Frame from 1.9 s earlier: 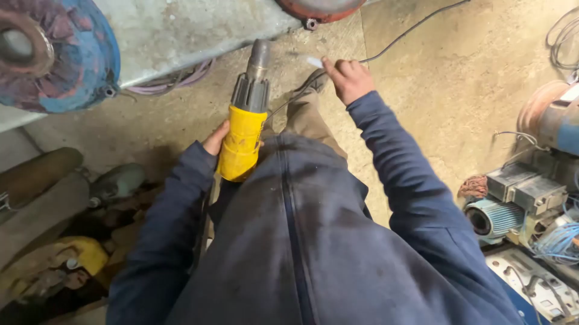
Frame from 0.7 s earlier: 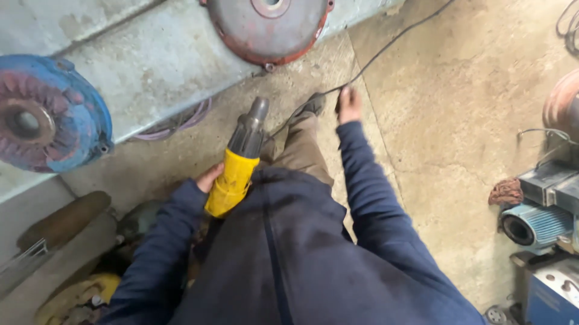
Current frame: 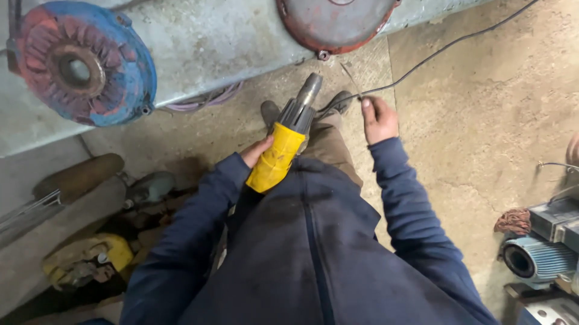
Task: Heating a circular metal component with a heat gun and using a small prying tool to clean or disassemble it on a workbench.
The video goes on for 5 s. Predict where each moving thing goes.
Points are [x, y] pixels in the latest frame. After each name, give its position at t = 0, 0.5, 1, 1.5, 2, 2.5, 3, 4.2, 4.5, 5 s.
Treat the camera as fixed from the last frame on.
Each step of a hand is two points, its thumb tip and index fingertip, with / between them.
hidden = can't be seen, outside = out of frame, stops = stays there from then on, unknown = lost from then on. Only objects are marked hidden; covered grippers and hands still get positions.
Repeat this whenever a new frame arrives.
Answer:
yellow heat gun: [286, 138] [283, 134] [279, 133] [280, 131] [274, 133] [275, 132] [273, 134] [293, 145] stops
small knife with dark handle: [356, 88] [332, 86] [330, 84] [328, 96] [322, 93] [385, 77] [362, 92] [376, 78] [361, 77] [375, 63]
left hand: [271, 136]/[291, 145] [268, 135]/[287, 142] [263, 134]/[284, 140] [264, 133]/[283, 138] [257, 133]/[276, 141] [260, 130]/[279, 137] [258, 132]/[274, 140] [280, 146]/[290, 152] [283, 142]/[294, 149] [283, 142]/[293, 149]
right hand: [365, 103]/[364, 99] [343, 102]/[339, 88] [338, 108]/[336, 89] [326, 111]/[327, 107] [315, 105]/[316, 105] [386, 92]/[379, 83] [369, 97]/[359, 103] [364, 83]/[369, 79] [366, 81]/[369, 79] [370, 75]/[365, 77]

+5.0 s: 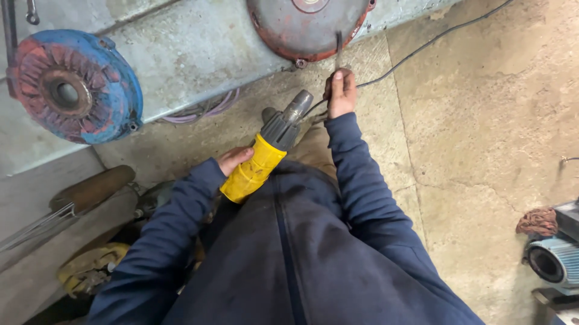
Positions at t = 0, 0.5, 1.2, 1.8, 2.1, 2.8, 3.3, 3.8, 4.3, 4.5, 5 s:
yellow heat gun: [267, 151] [263, 146] [258, 147] [253, 152] [253, 150] [254, 153] [251, 142] [252, 140] stops
small knife with dark handle: [338, 61] [329, 76] [344, 68] [350, 62] [335, 70] [326, 78] [311, 72] [332, 75] [317, 83] [321, 72] [314, 81]
left hand: [251, 150]/[266, 156] [245, 146]/[262, 153] [239, 145]/[258, 149] [238, 150]/[251, 156] [239, 149]/[252, 155] [239, 154]/[251, 154] [238, 143]/[247, 146] [240, 142]/[248, 136] [247, 142]/[253, 138] stops
right hand: [335, 73]/[331, 76] [338, 76]/[338, 76] [356, 65]/[351, 67] [347, 68]/[344, 69] [329, 74]/[331, 75] [327, 83]/[323, 80] [310, 78]/[302, 77] [339, 80]/[320, 81] [320, 80]/[318, 77] [321, 73]/[321, 72] [316, 81]/[317, 77]

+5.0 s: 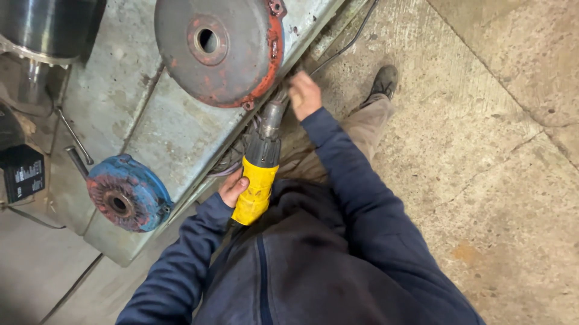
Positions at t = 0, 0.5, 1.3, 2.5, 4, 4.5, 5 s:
yellow heat gun: [260, 168] [260, 169] [259, 169] [259, 170] [262, 174] [272, 180] [276, 185]
small knife with dark handle: [289, 85] [285, 78] [284, 88] [276, 93] [297, 77] [286, 77] [320, 5]
left hand: [244, 179]/[261, 168] [244, 178]/[261, 167] [243, 180]/[260, 167] [242, 183]/[261, 173] [245, 186]/[266, 176] [256, 192]/[276, 185] [264, 196]/[283, 185]
right hand: [290, 83]/[289, 80] [285, 82]/[288, 78] [281, 91]/[282, 87] [282, 99]/[280, 92] [297, 84]/[299, 83] [286, 81]/[291, 82] [325, 22]/[324, 19]

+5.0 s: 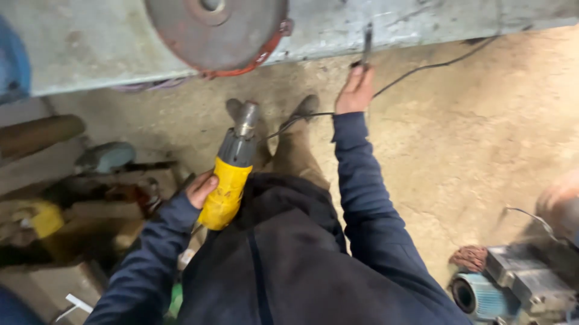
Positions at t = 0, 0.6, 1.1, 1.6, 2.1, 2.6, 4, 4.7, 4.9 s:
yellow heat gun: [232, 171] [240, 177] [221, 159] [228, 159] [208, 169] [208, 173] [217, 167] [208, 155] [207, 156]
small knife with dark handle: [366, 54] [345, 91] [263, 90] [252, 77] [254, 99] [323, 61] [249, 81] [202, 85] [197, 88]
left hand: [216, 178]/[234, 173] [226, 188]/[237, 175] [201, 164]/[230, 166] [210, 168]/[232, 167] [185, 179]/[213, 178] [185, 186]/[212, 178] [205, 178]/[214, 170] [197, 168]/[211, 160] [198, 169]/[212, 161]
right hand: [362, 69]/[359, 64] [351, 91]/[351, 87] [274, 100]/[271, 89] [262, 80]/[261, 72] [262, 104]/[256, 93] [326, 69]/[326, 72] [260, 88]/[260, 77] [212, 87]/[217, 80] [212, 90]/[216, 82]

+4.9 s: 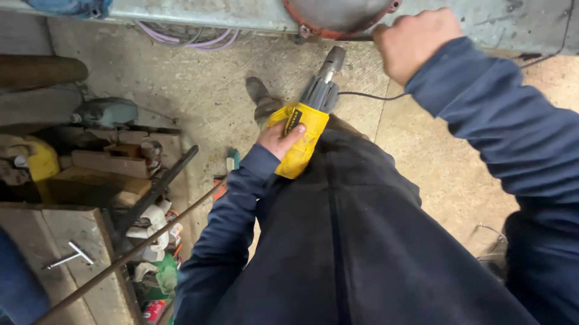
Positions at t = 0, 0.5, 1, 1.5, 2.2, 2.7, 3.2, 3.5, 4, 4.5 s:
yellow heat gun: [308, 117] [307, 122] [316, 119] [326, 114] [330, 120] [332, 129] [331, 126] [333, 127] [339, 127] [338, 123]
small knife with dark handle: [366, 38] [390, 37] [438, 66] [442, 43] [459, 4] [429, 17] [419, 23] [411, 34] [404, 40] [399, 43]
left hand: [302, 129]/[301, 125] [300, 132]/[299, 126] [304, 129]/[308, 127] [316, 122]/[318, 123] [318, 129]/[317, 121] [324, 138]/[315, 133] [325, 134]/[316, 138] [326, 133]/[320, 137] [334, 132]/[321, 140] [331, 130]/[322, 140]
right hand: [397, 44]/[391, 38] [407, 39]/[411, 37] [435, 90]/[448, 79] [460, 53]/[462, 40] [462, 21]/[463, 11] [454, 29]/[451, 17] [447, 26]/[441, 17] [436, 26]/[425, 14] [440, 37]/[427, 21] [426, 37]/[433, 32]

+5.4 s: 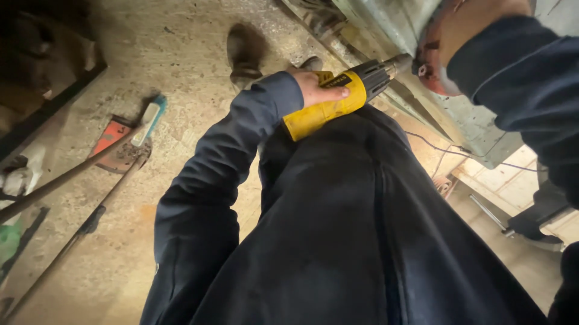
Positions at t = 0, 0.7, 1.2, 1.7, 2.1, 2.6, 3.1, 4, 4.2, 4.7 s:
small knife with dark handle: hidden [437, 52] [439, 47] [446, 60] [459, 82] [439, 109] [458, 108] [444, 106] [439, 103] [436, 101]
left hand: [346, 95]/[312, 92] [343, 102]/[319, 90] [345, 98]/[311, 88] [346, 93]/[315, 85] [347, 96]/[311, 84] [342, 102]/[315, 89] [336, 96]/[327, 89] [329, 96]/[320, 89] stops
right hand: [479, 55]/[492, 51] [465, 54]/[471, 59] [459, 55]/[470, 64] [456, 62]/[473, 69] [477, 88]/[486, 99] [443, 125]/[448, 123] [457, 120]/[460, 113] [437, 118]/[449, 107] [433, 117]/[444, 106] [430, 115]/[442, 104]

